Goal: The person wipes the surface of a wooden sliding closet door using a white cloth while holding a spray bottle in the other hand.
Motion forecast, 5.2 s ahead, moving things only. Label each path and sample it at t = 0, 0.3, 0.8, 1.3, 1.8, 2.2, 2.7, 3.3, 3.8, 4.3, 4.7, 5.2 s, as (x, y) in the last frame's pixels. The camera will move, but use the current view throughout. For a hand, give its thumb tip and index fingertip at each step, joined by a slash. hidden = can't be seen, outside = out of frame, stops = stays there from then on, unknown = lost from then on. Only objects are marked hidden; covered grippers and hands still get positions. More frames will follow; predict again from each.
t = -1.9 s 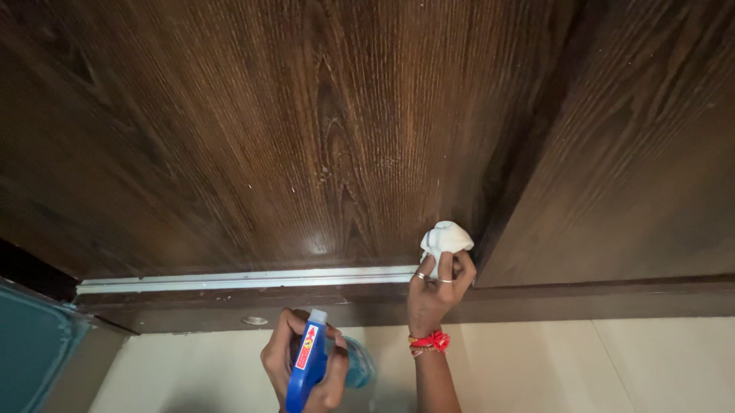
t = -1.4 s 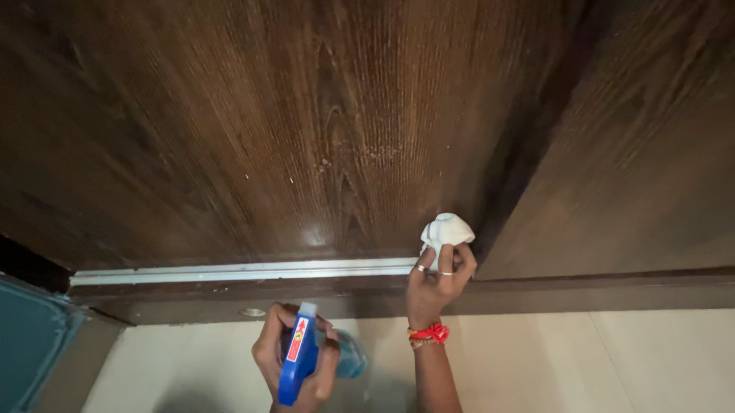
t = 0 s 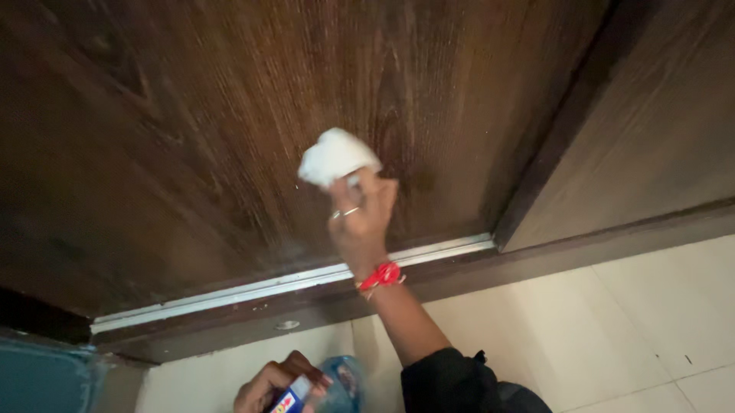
white cloth: (338, 158) (353, 187) (371, 237) (426, 231) (301, 199) (303, 168) (494, 111) (536, 1) (562, 22) (510, 141) outside outside
blue spray bottle: (318, 390) (313, 394) (309, 392) (303, 396) (250, 401) (228, 409) (246, 397) (421, 297) (425, 273) (364, 290) (354, 267) (298, 274)
left hand: (307, 396)/(297, 394) (304, 398)/(296, 393) (308, 389)/(297, 385) (296, 383)/(295, 387) (237, 379)/(233, 372) (226, 382)/(221, 377) (254, 365)/(246, 367) (429, 239)/(415, 236) (444, 220)/(435, 215) (374, 231)/(361, 225) (353, 207)/(340, 203) (287, 202)/(270, 208)
right hand: (347, 195)/(335, 177) (365, 210)/(355, 195) (382, 254)/(372, 246) (411, 237)/(433, 226) (322, 227)/(307, 211) (320, 202)/(297, 180) (472, 152)/(482, 121) (511, 73)/(530, 16) (524, 90)/(558, 24) (484, 168)/(504, 131) (465, 48)/(486, 11) outside

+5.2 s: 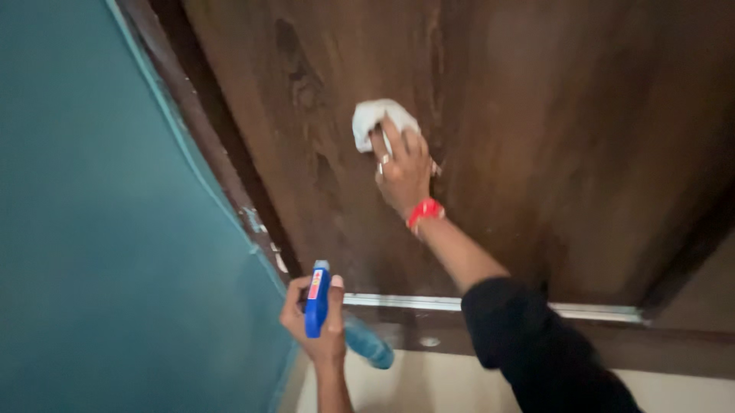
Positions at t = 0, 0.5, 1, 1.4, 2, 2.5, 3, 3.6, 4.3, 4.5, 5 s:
white cloth: (382, 122) (215, 216) outside outside (81, 255) (103, 307) (102, 220) (144, 268) (197, 299) (205, 339) (111, 313)
blue spray bottle: (339, 321) (205, 379) outside outside outside outside outside outside outside outside outside
left hand: (335, 279)/(324, 283) (200, 333)/(193, 338) (67, 392)/(60, 404) (74, 405)/(62, 411) (85, 403)/outside outside (160, 386)/(150, 400) (150, 406)/outside (131, 393)/(122, 402) (144, 383)/(132, 392) (148, 398)/(140, 407)
right hand: (388, 158)/(376, 135) (228, 238)/(215, 223) (3, 197)/outside outside (84, 274)/(54, 270) (107, 320)/(66, 322) (111, 242)/(79, 234) (160, 288)/(124, 278) (211, 318)/(178, 307) (215, 357)/(180, 346) (137, 330)/(94, 324)

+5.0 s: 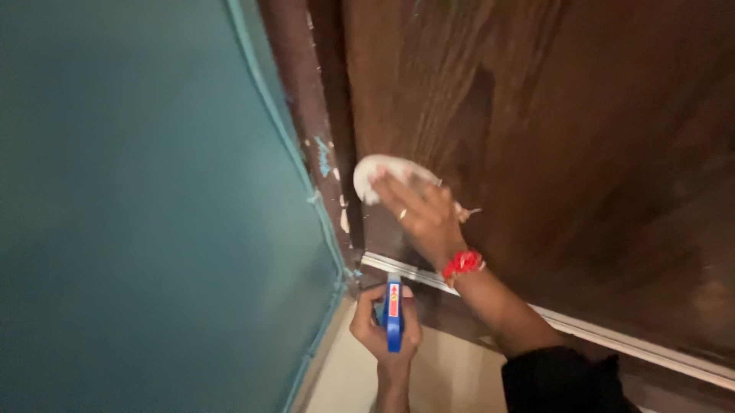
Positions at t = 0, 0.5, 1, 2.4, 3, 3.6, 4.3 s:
white cloth: (387, 177) (387, 184) (418, 238) (457, 276) (461, 274) (506, 262) (511, 261)
blue spray bottle: (392, 314) (402, 322) (405, 320) (421, 335) (427, 328) (437, 326) (442, 319)
left hand: (405, 290)/(394, 293) (411, 305)/(407, 298) (417, 298)/(404, 296) (430, 305)/(421, 305) (445, 302)/(422, 294) (458, 308)/(442, 298) (458, 302)/(450, 290)
right hand: (402, 206)/(373, 184) (397, 212)/(377, 190) (428, 261)/(409, 243) (460, 294)/(442, 277) (466, 296)/(449, 268) (516, 292)/(499, 263) (523, 291)/(508, 258)

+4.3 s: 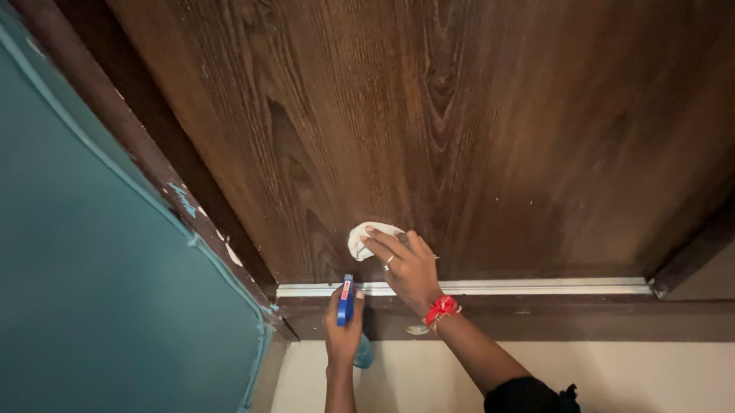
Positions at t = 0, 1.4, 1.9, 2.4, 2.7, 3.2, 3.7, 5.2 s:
white cloth: (372, 240) (377, 233) (398, 201) (370, 224) (379, 198) (373, 209) (378, 202) (320, 147)
blue spray bottle: (350, 315) (313, 326) (315, 328) (323, 325) (325, 328) (333, 329) (330, 327) (307, 330)
left hand: (359, 295)/(352, 288) (320, 305)/(310, 305) (318, 310)/(308, 302) (330, 315)/(321, 304) (335, 318)/(324, 306) (346, 314)/(340, 299) (346, 313)/(341, 304) (314, 307)/(309, 301)
right hand: (392, 262)/(366, 238) (394, 252)/(369, 235) (411, 213)/(393, 207) (382, 238)/(362, 227) (394, 218)/(370, 202) (390, 232)/(367, 214) (398, 229)/(373, 208) (341, 170)/(318, 156)

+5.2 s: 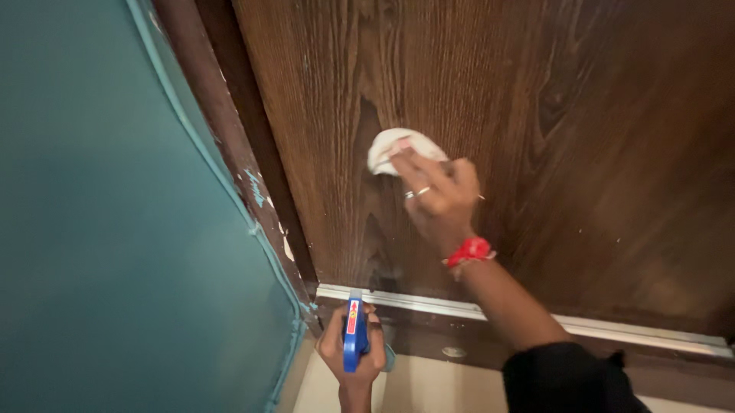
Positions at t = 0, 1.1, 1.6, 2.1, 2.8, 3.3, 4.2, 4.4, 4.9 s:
white cloth: (401, 150) (354, 246) (342, 216) (361, 285) (424, 221) (460, 244) (486, 267) (493, 291) (683, 295)
blue spray bottle: (359, 338) (354, 340) (342, 340) (328, 344) (362, 344) (369, 345) (434, 351) (438, 358) (520, 398)
left hand: (368, 315)/(364, 308) (360, 316)/(356, 307) (344, 319)/(343, 308) (332, 322)/(333, 313) (365, 327)/(369, 315) (373, 328)/(374, 315) (444, 333)/(448, 324) (448, 343)/(451, 331) (526, 382)/(529, 366)
right hand: (418, 177)/(399, 160) (362, 271)/(341, 247) (346, 241)/(326, 221) (370, 314)/(363, 304) (424, 259)/(418, 232) (468, 269)/(448, 255) (486, 283)/(473, 271) (504, 309)/(481, 290) (669, 319)/(685, 304)

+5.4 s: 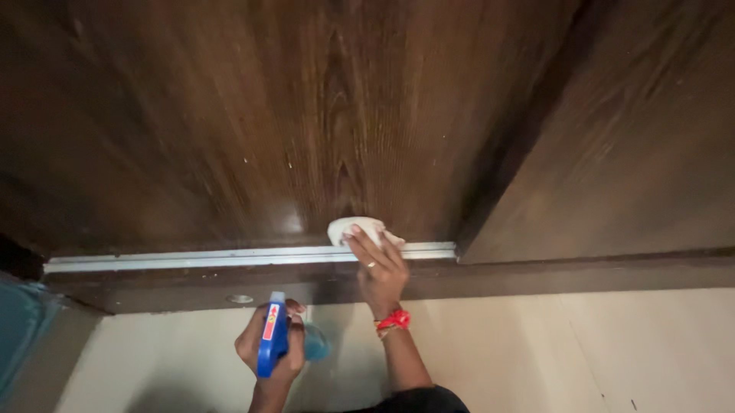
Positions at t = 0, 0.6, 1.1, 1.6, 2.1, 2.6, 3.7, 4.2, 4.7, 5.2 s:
white cloth: (358, 231) (445, 226) (440, 226) (429, 221) (390, 196) (426, 209) (393, 216) (394, 218) (413, 224) (429, 222)
blue spray bottle: (284, 337) (324, 351) (338, 364) (333, 347) (311, 376) (292, 387) (306, 397) (295, 396) (304, 398) (287, 392)
left hand: (290, 318)/(291, 307) (335, 335)/(340, 321) (345, 348)/(355, 335) (344, 339)/(344, 323) (318, 362)/(324, 344) (295, 370)/(299, 354) (309, 380)/(317, 363) (298, 380)/(304, 363) (306, 367)/(318, 369) (295, 375)/(291, 358)
right hand: (368, 257)/(350, 238) (436, 247)/(449, 227) (426, 248)/(442, 223) (416, 247)/(427, 224) (382, 230)/(385, 208) (418, 225)/(426, 212) (389, 228)/(394, 221) (386, 243)/(392, 213) (388, 236)/(431, 221) (420, 236)/(447, 220)

